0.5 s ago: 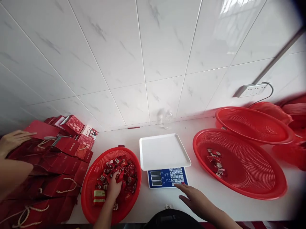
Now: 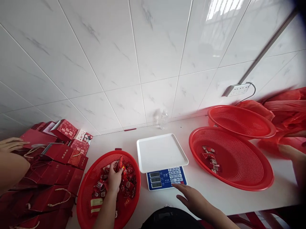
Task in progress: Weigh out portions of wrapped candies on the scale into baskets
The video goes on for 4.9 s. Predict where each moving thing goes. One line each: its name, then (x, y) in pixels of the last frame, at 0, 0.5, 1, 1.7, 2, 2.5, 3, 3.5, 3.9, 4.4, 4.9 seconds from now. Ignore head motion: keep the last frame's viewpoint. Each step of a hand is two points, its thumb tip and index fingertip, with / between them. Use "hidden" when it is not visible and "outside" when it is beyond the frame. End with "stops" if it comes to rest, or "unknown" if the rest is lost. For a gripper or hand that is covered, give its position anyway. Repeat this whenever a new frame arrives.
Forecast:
large red candy packet with white emblem: (120, 163) (141, 156) (156, 158) stops
small red candy with round logo: hidden hidden hidden hidden hidden (115, 177) (156, 164) (149, 152) (148, 153) (148, 152) (150, 149)
dark red and white wrapped candy: hidden hidden hidden hidden hidden (121, 189) (165, 176) (169, 160) (168, 157) (166, 157) hidden
left hand: (123, 167)/(119, 162) (143, 160)/(142, 153) (134, 161)/(129, 153) (127, 191)/(122, 182) (125, 194)/(123, 182) (118, 178)/(114, 171) (160, 166)/(153, 156) (155, 161)/(152, 151) (150, 161)/(151, 152) (151, 162)/(148, 150) (154, 162)/(151, 151)
right hand: (178, 196)/(172, 184) (177, 198)/(171, 186) (182, 198)/(175, 186) (180, 197)/(172, 186) (178, 200)/(171, 188) (180, 191)/(174, 181) (162, 176)/(159, 171) (168, 163)/(166, 157) (168, 159)/(167, 153) (169, 161)/(166, 155) (166, 163)/(160, 154)

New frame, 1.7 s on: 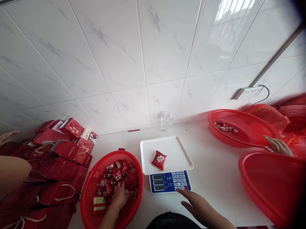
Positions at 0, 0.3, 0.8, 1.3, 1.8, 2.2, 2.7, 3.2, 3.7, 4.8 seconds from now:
small red candy with round logo: hidden hidden (117, 177) (159, 166) (152, 154) (152, 154) (151, 154) (153, 151) stops
dark red and white wrapped candy: hidden hidden (123, 189) (169, 180) (173, 163) (172, 160) (170, 160) hidden hidden (172, 160)
left hand: (129, 192)/(125, 182) (127, 195)/(126, 182) (121, 178)/(117, 171) (164, 169)/(156, 158) (158, 164)/(156, 153) (154, 163)/(155, 154) (154, 164)/(151, 151) (157, 164)/(155, 153) (131, 167)/(133, 164) (116, 203)/(111, 184)
right hand: (183, 202)/(176, 190) (182, 205)/(174, 192) (184, 196)/(177, 185) (166, 179)/(162, 173) (172, 166)/(170, 160) (172, 162)/(171, 156) (173, 164)/(170, 158) (169, 166)/(164, 156) (169, 167)/(164, 159) (180, 190)/(175, 184)

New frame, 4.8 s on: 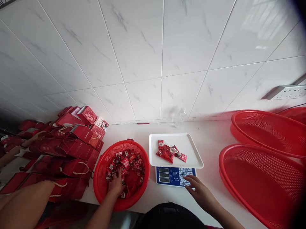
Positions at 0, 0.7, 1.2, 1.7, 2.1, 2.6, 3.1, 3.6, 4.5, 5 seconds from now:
large red candy packet with white emblem: (170, 153) (170, 153) (170, 153) (170, 153) (170, 153) (170, 153) (167, 150) (179, 142) (269, 182) (269, 182)
dark red and white wrapped candy: (181, 156) (181, 156) (181, 156) (182, 155) (177, 154) (175, 153) hidden hidden hidden hidden
small red wrapped candy: hidden (132, 165) (160, 153) (159, 151) (159, 151) (159, 151) (159, 151) (159, 151) hidden hidden
red plastic basket: (268, 188) (268, 188) (268, 188) (268, 188) (268, 188) (281, 190) (265, 183) stops
red patterned wrapped candy: hidden hidden hidden (137, 163) (132, 169) (135, 174) (136, 173) (135, 173) (133, 177) hidden
left hand: (123, 185)/(120, 169) (136, 165)/(135, 164) (163, 155)/(161, 157) (142, 162)/(141, 161) (136, 167)/(134, 166) (139, 174)/(138, 173) (140, 173)/(138, 171) (140, 172)/(139, 171) (137, 176)/(135, 173) (134, 176)/(132, 168)
right hand: (187, 184)/(182, 178) (187, 183)/(182, 177) (190, 184)/(184, 177) (187, 164)/(181, 156) (181, 158)/(178, 151) (230, 188)/(226, 180) (166, 159)/(165, 146) (183, 147)/(176, 142) (159, 152)/(156, 147) (220, 166)/(216, 162)

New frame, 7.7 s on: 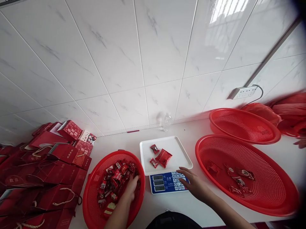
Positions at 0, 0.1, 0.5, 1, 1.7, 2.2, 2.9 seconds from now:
bunch of red wrapped candies: hidden hidden hidden hidden (137, 159) (151, 149) (152, 149)
right hand: (179, 178)/(175, 172) (181, 179)/(177, 174) (181, 182)/(176, 176) (182, 183)/(177, 177) (183, 184)/(178, 178) (191, 187)/(186, 182) (188, 187)/(183, 181)

